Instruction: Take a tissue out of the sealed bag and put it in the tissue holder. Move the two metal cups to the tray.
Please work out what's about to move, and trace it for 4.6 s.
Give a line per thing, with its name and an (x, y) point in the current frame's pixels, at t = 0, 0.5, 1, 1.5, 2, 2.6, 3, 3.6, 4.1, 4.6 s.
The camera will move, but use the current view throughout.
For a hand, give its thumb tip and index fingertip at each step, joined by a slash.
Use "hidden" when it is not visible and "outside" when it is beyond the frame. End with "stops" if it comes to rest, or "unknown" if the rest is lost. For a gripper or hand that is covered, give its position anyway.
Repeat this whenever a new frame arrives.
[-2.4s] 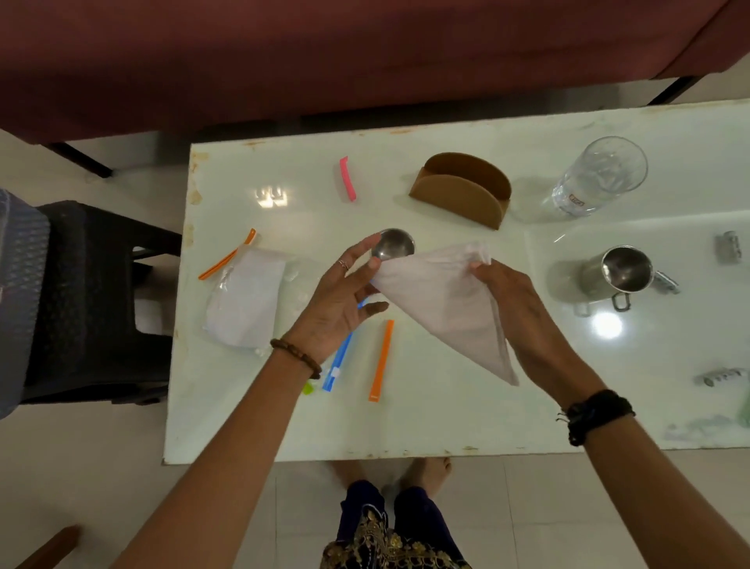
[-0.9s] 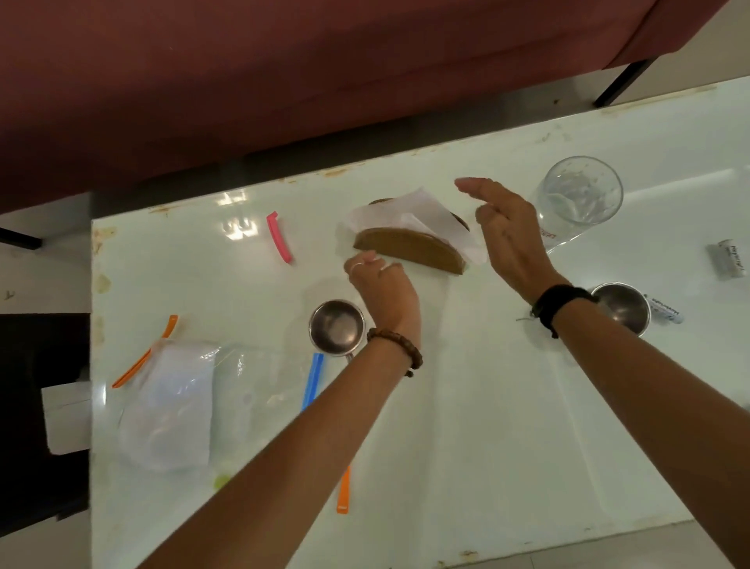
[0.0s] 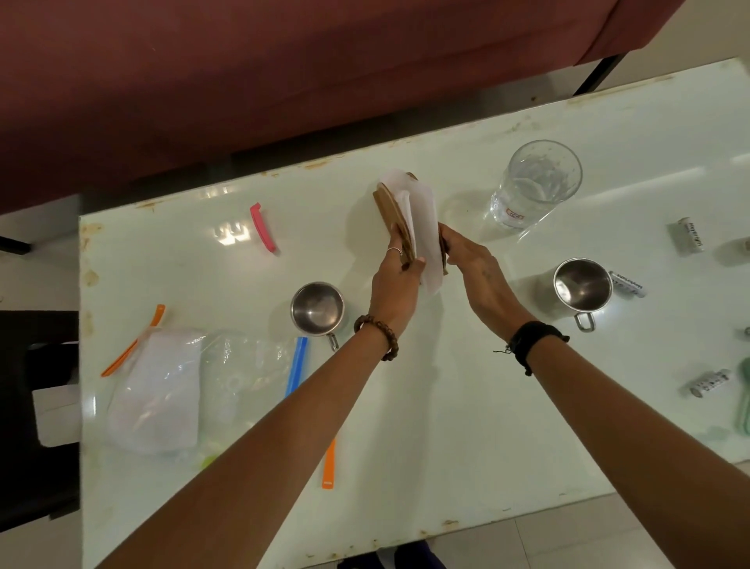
metal cup: (318, 309) (318, 309) (318, 309) (331, 316) (350, 309) (352, 309) (320, 328) outside outside outside
metal cup: (581, 286) (581, 286) (581, 286) (581, 286) (581, 286) (573, 297) (498, 322) outside outside outside
left hand: (421, 253)/(398, 215) (400, 303)/(396, 288) (320, 329)/(341, 328) (341, 334)/(356, 340) (355, 326)/(376, 340) (363, 331)/(376, 345) (336, 344)/(339, 365) outside outside outside
right hand: (448, 242)/(422, 229) (453, 292)/(454, 256) (576, 338)/(584, 332) (585, 306)/(563, 323) (554, 325)/(563, 348) (578, 319)/(555, 336) (491, 343)/(478, 360) outside outside outside

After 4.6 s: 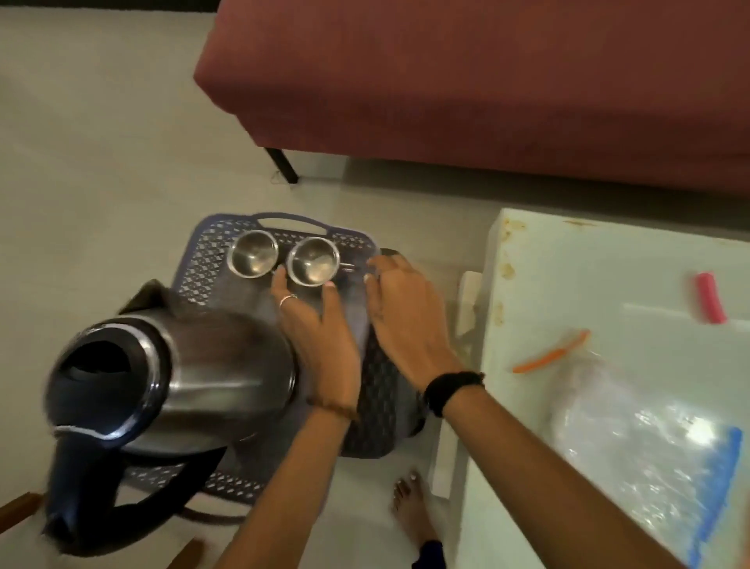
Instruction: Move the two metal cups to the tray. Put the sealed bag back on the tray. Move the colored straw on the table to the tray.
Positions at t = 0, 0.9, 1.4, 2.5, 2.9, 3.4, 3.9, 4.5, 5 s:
clear zip bag with blue seal: (642, 463) (642, 463) (749, 421) (682, 320) (386, 248) (264, 256) (245, 254) (255, 248) (255, 248)
green clip stick: (625, 522) (625, 522) (625, 522) (625, 522) (625, 522) (625, 522) (625, 522) (625, 522) (636, 509)
left hand: (328, 277)/(283, 258) (676, 557)/(682, 540) outside (576, 378)/(520, 331) (382, 352)/(311, 306) (294, 309)/(241, 299) (304, 326)/(255, 301) (596, 507)/(625, 482) (618, 526)/(640, 518)
right hand: (371, 272)/(367, 264) outside outside outside/(728, 391) (444, 304)/(411, 288) (298, 296)/(268, 301) (302, 298)/(287, 278) (673, 492)/(659, 474) outside

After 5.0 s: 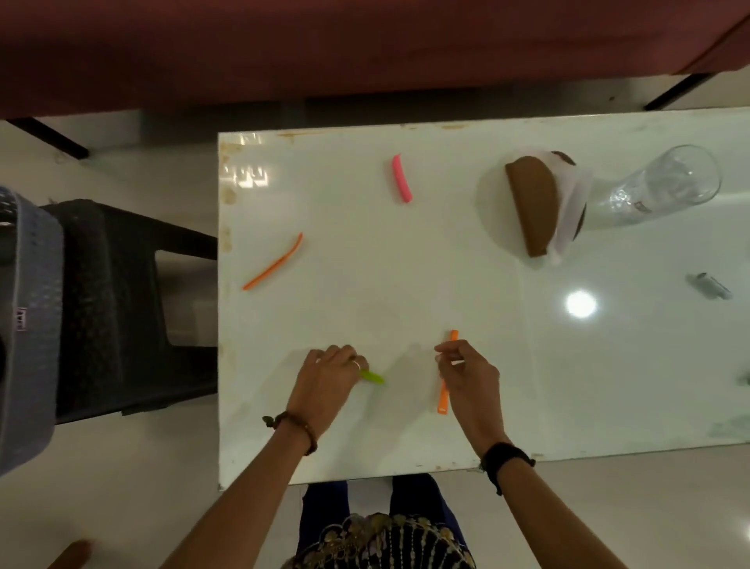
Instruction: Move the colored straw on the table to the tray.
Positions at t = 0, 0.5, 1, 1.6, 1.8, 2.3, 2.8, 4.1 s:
green clip stick: (368, 375) (363, 271) (289, 301) outside (9, 299) outside stops
pink clip stick: (401, 178) (401, 178) (318, 254) (3, 311) (21, 289) (36, 289) stops
left hand: (349, 393)/(361, 380) (371, 263)/(361, 264) (281, 305)/(277, 291) outside outside (241, 331)/(245, 315) (288, 291)/(303, 258) outside
right hand: (444, 355)/(434, 351) (408, 178)/(416, 176) (318, 276)/(314, 272) outside outside (279, 330)/(273, 315) (447, 366)/(452, 345) outside

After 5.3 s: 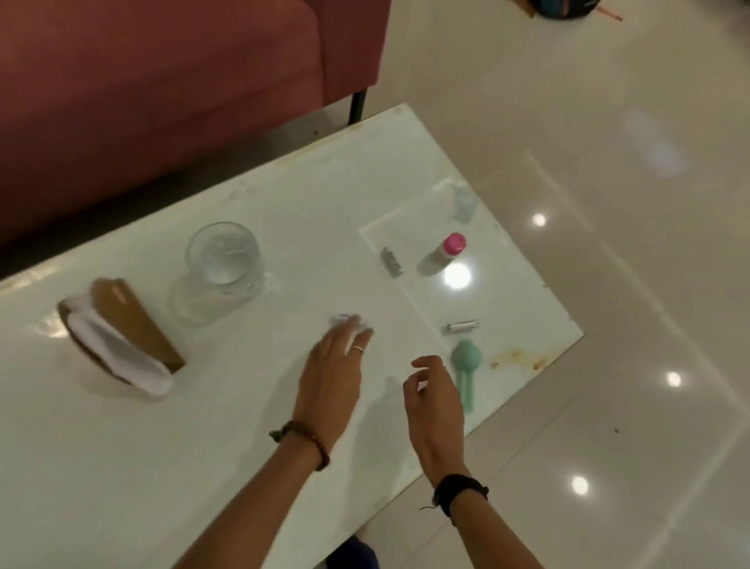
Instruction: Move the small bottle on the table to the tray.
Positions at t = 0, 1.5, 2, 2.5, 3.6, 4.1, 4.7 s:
small silver battery: (348, 320) outside outside hidden hidden hidden outside
small silver battery: (391, 262) (391, 262) (391, 262) (391, 262) (359, 276) outside hidden
small silver battery: (462, 326) hidden hidden hidden hidden (45, 459) hidden
left hand: (351, 357)/(369, 323) outside outside outside (361, 280)/(356, 283) (31, 453)/(31, 455) outside

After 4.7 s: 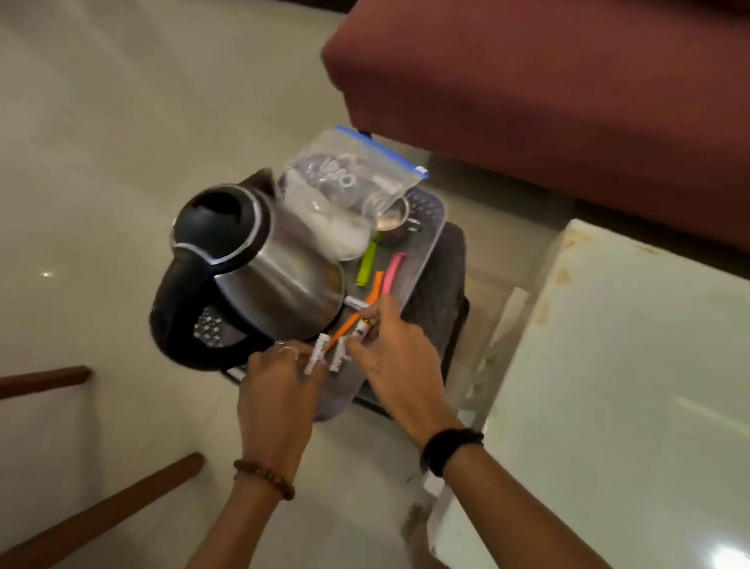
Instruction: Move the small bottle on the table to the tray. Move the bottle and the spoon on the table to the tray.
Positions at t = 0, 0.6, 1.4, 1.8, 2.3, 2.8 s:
small silver battery: (316, 354) (351, 393) hidden hidden hidden hidden
small silver battery: (361, 330) (378, 338) hidden hidden hidden hidden
left hand: (322, 352)/(314, 352) (435, 361)/(438, 354) outside outside outside outside
right hand: (347, 334)/(360, 316) (458, 334)/(456, 339) outside outside outside outside

